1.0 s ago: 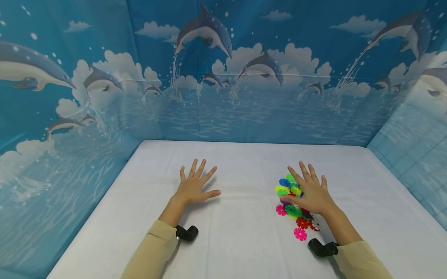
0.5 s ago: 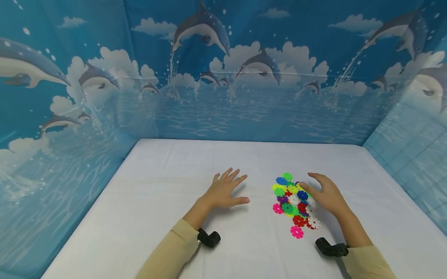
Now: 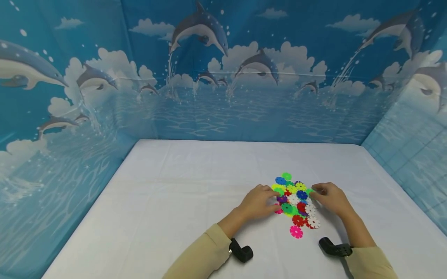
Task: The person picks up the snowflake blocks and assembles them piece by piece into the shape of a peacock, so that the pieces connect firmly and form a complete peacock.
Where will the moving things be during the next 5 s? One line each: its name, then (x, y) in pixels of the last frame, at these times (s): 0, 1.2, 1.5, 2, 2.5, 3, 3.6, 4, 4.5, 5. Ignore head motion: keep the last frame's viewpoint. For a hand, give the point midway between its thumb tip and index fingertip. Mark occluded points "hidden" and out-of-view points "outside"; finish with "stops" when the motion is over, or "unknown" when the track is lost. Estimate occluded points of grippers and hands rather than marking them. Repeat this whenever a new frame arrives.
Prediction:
dark green snowflake block: (286, 208) (283, 202) (267, 199) (250, 201) (245, 198) (245, 201) (245, 200) (242, 194) stops
light green snowflake block: (309, 191) (311, 190) (301, 188) (272, 193) (253, 196) (250, 200) (250, 199) (241, 188) (239, 187) (238, 186)
left hand: (287, 203) (288, 203) (273, 199) (256, 200) (252, 199) (252, 201) (251, 200) (247, 196) stops
right hand: (318, 192) (321, 190) (309, 188) (280, 191) (262, 194) (259, 199) (258, 197) (273, 187) (294, 172) (294, 176)

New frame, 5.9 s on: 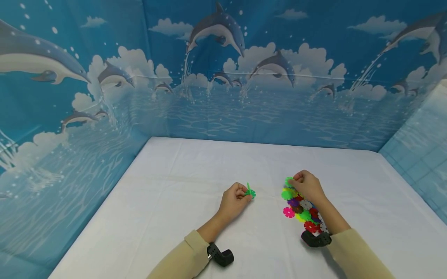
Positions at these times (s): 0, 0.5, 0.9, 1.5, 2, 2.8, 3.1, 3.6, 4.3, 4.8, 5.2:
light green snowflake block: (289, 182) (269, 188) (259, 192) (256, 197) (256, 197) (252, 184) stops
blue snowflake block: (294, 185) (294, 185) (294, 185) (294, 185) (294, 185) (294, 185) (294, 185) (293, 184) (284, 185) (266, 191) (257, 192)
right hand: (298, 182) (278, 186) (268, 189) (265, 194) (265, 194) (295, 178) (301, 184) (301, 186) (293, 185) (273, 188) (265, 189)

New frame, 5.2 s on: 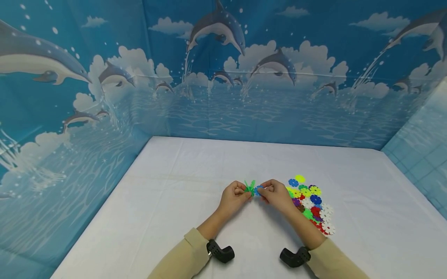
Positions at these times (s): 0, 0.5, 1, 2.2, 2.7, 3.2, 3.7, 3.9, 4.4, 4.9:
light green snowflake block: (247, 184) (247, 191) (246, 193) (244, 190) (242, 189) (242, 189) (241, 189) (241, 189) (240, 190) (241, 193)
yellow snowflake block: (300, 179) (300, 179) (300, 179) (300, 179) (300, 179) (300, 177) (287, 180) (274, 184) (258, 189) (257, 193)
right hand: (266, 188) (265, 190) (264, 192) (283, 181) (308, 176) (309, 179) (294, 178) (282, 180) (267, 186) (266, 189)

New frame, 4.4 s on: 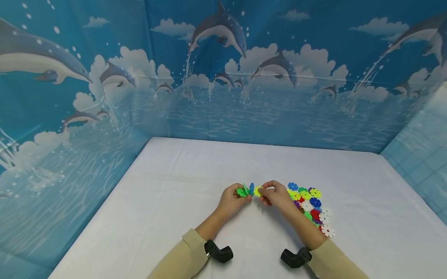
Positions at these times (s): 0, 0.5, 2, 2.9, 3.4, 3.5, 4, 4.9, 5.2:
blue snowflake block: (293, 187) (293, 187) hidden (293, 185) (293, 185) (292, 185) (271, 192) (257, 200) (257, 202)
right hand: (267, 188) (266, 191) (290, 183) (300, 187) (301, 186) (299, 186) (278, 188) (266, 197) (265, 198)

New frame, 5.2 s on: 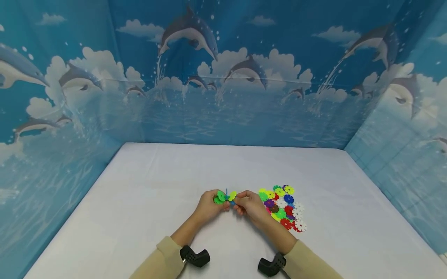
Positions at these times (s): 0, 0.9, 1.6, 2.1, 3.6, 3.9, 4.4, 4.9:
yellow snowflake block: (289, 191) (289, 191) (289, 191) (291, 188) (243, 196) stops
left hand: (235, 203) (236, 197) (235, 193) (235, 195) (236, 197) stops
right hand: (241, 198) (253, 190) (298, 187) (298, 189) (248, 197) (246, 200) stops

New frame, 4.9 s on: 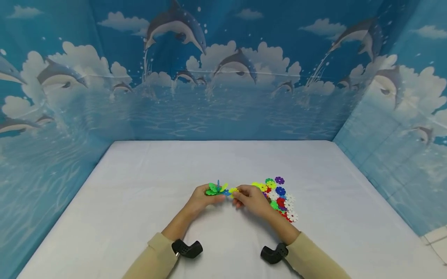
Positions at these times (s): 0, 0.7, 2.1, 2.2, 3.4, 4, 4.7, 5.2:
purple snowflake block: (279, 180) hidden (269, 179) (262, 180) (241, 191) (239, 194) stops
left hand: (229, 195) (229, 193) (229, 193) (229, 192) (228, 189) (228, 195) (227, 196) (225, 187)
right hand: (239, 195) (275, 177) (278, 179) (272, 179) (250, 189) (247, 192) stops

